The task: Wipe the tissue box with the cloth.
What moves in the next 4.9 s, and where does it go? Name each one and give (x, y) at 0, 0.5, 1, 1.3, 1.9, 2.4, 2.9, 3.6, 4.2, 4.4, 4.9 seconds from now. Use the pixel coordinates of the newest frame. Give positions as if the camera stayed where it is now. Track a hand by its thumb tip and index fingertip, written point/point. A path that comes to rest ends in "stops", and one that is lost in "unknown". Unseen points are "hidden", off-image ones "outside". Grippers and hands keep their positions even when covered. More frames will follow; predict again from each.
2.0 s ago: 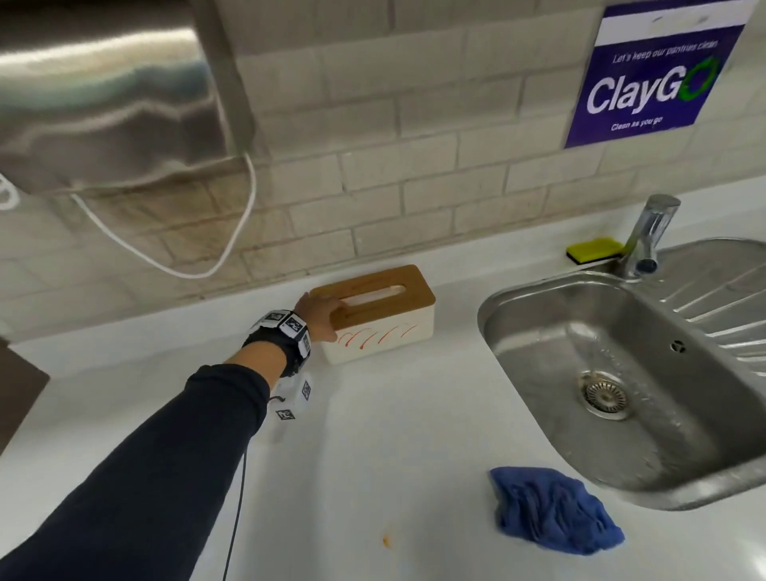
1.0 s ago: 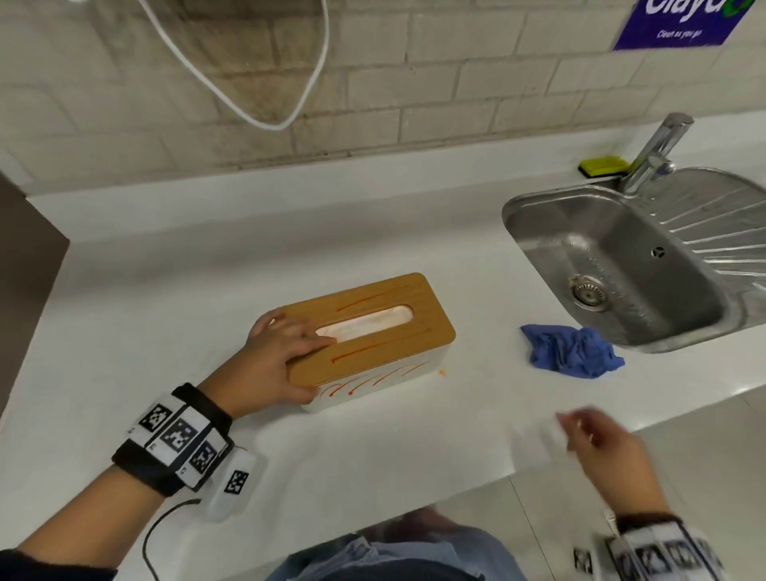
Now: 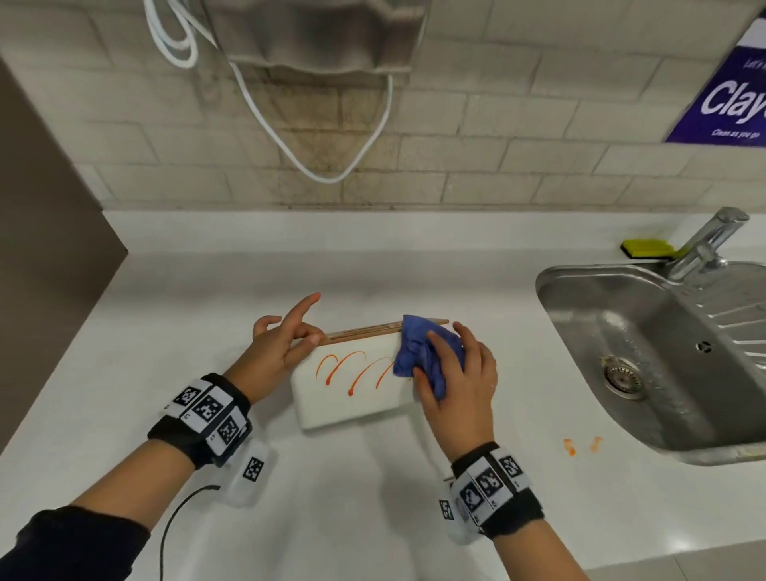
white tissue box with wooden lid: (365, 371) (373, 357) (368, 354) (369, 357) (367, 361) (370, 360) (365, 356) (367, 341) (364, 354) (362, 358) (372, 367)
blue cloth: (425, 350) (348, 345) (353, 400) (417, 408) (416, 412) (371, 457) (450, 375) (336, 361) (411, 368) (415, 343) (384, 406)
left hand: (314, 330)/(319, 293) (313, 318)/(315, 287) (306, 316)/(311, 283) (306, 317)/(304, 280) (308, 321)/(302, 281) (309, 319)/(304, 281) (308, 317)/(306, 280) (302, 317)/(312, 287) (322, 331)/(337, 323) (326, 336)/(341, 325) (333, 375)/(347, 344)
right hand: (421, 369)/(430, 338) (347, 359)/(349, 327) (354, 411)/(341, 405) (425, 378)/(412, 378) (440, 345)/(422, 369) (388, 483)/(373, 438) (468, 356)/(460, 333) (324, 373)/(311, 340) (409, 380)/(403, 393) (422, 346)/(407, 337) (362, 456)/(348, 457)

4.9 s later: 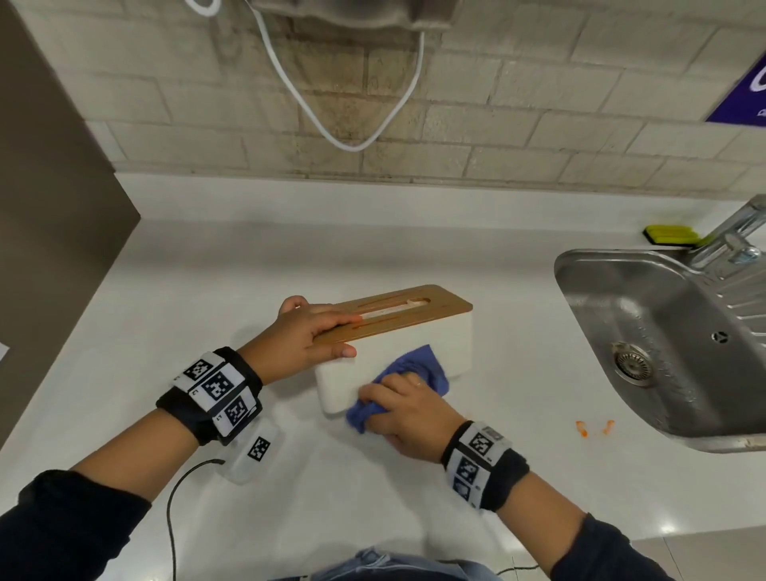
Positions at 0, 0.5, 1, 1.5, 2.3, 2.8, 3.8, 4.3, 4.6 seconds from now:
white tissue box with wooden lid: (393, 341) (375, 349) (345, 345) (359, 349) (344, 353) (352, 344) (342, 348) (348, 348) (355, 348)
blue cloth: (401, 381) (486, 386) (452, 373) (318, 363) (417, 358) (289, 337) (367, 326) (380, 333) (460, 352)
left hand: (355, 347)/(367, 318) (340, 389)/(351, 327) (306, 371)/(304, 281) (334, 394)/(281, 286) (303, 410)/(270, 286) (302, 408)/(257, 285) (329, 394)/(320, 334) (330, 395)/(312, 354) (331, 396)/(312, 354)
right hand: (378, 428)/(364, 429) (494, 374)/(482, 360) (458, 361)/(456, 333) (328, 371)/(324, 338) (421, 351)/(406, 343) (285, 347)/(286, 307) (378, 323)/(372, 325) (373, 324)/(367, 328) (450, 329)/(444, 328)

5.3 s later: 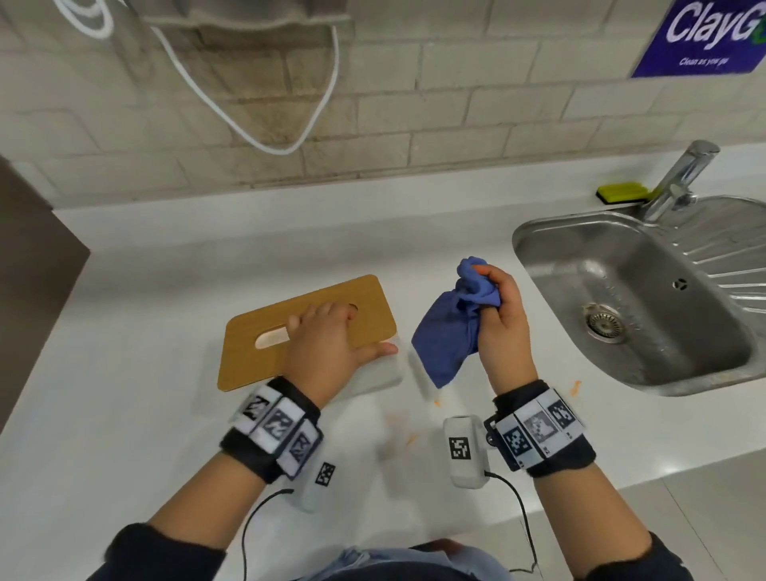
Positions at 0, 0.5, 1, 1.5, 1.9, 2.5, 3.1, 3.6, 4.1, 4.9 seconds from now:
white tissue box with wooden lid: (309, 337) (303, 324) (293, 332) (296, 317) (305, 310) (316, 350) (248, 351) (247, 348) (256, 376) (261, 364)
blue cloth: (452, 323) (319, 291) (295, 299) (307, 274) (298, 366) (422, 305) (352, 354) (350, 374) (302, 292) (356, 322)
left hand: (395, 344)/(355, 311) (268, 305)/(286, 291) (254, 289)/(282, 289) (247, 280)/(277, 281) (253, 273)/(283, 284) (272, 337)/(285, 320) (259, 414)/(253, 372) (299, 402)/(254, 386) (190, 389)/(209, 374) (192, 388)/(216, 359)
right hand: (478, 297)/(470, 272) (319, 311)/(309, 270) (303, 302)/(281, 282) (313, 271)/(297, 269) (289, 383)/(268, 381) (414, 304)/(406, 278) (351, 360)/(339, 354) (351, 364)/(337, 354) (296, 303)/(305, 270) (359, 321)/(341, 319)

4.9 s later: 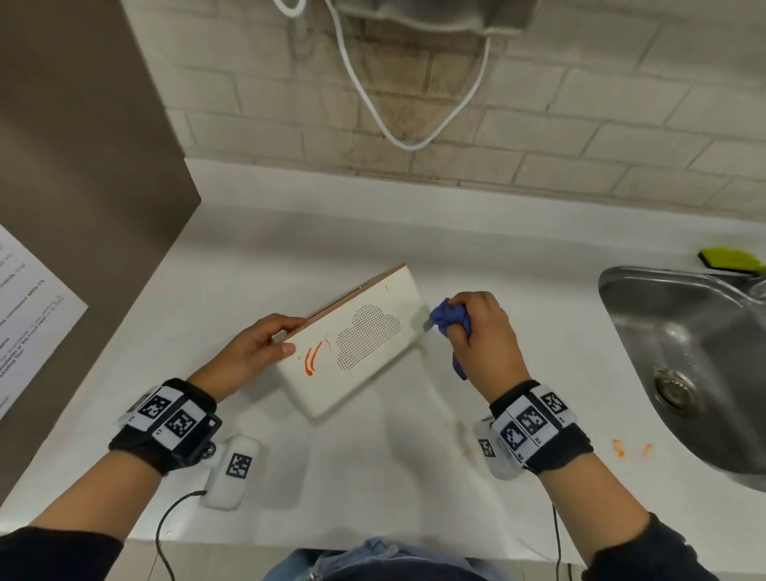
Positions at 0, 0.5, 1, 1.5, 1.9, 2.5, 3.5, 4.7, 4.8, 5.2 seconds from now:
white tissue box with wooden lid: (352, 340) (349, 342) (341, 343) (342, 338) (352, 325) (352, 325) (332, 342) (322, 334) (315, 328) (316, 305)
blue cloth: (450, 323) (412, 317) (392, 295) (394, 302) (320, 334) (333, 374) (435, 370) (347, 282) (337, 279) (341, 286)
left hand: (293, 345)/(311, 324) (294, 346)/(315, 323) (300, 352)/(317, 320) (299, 349)/(316, 316) (295, 321)/(319, 309) (301, 321)/(317, 312) (277, 377)/(303, 340) (293, 293)/(312, 288) (284, 287)/(304, 285) (275, 278)/(293, 274)
right hand: (452, 324)/(436, 317) (409, 331)/(401, 320) (392, 293)/(382, 278) (396, 304)/(391, 290) (323, 339)/(319, 324) (320, 398)/(313, 387) (434, 371)/(426, 361) (353, 284)/(344, 268) (345, 279)/(334, 265) (287, 299)/(283, 293)

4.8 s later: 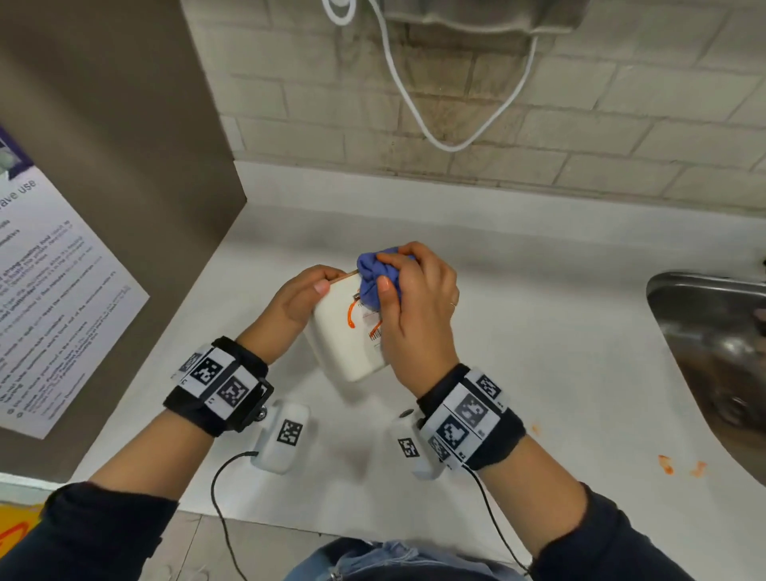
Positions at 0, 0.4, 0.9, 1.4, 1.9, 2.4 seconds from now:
white tissue box with wooden lid: (357, 323) (357, 302) (361, 304) (351, 306) (351, 289) (361, 305)
blue cloth: (379, 277) (384, 284) (427, 305) (372, 265) (344, 294) (394, 314)
left hand: (329, 283)/(347, 282) (320, 275)/(335, 272) (324, 270)/(348, 274) (315, 260)/(343, 263) (313, 252)/(344, 257) (322, 269)/(347, 269)
right hand: (388, 277)/(376, 264) (333, 294)/(328, 289) (425, 313)/(417, 318) (347, 292)/(331, 285) (318, 362)/(310, 315) (418, 334)/(380, 327)

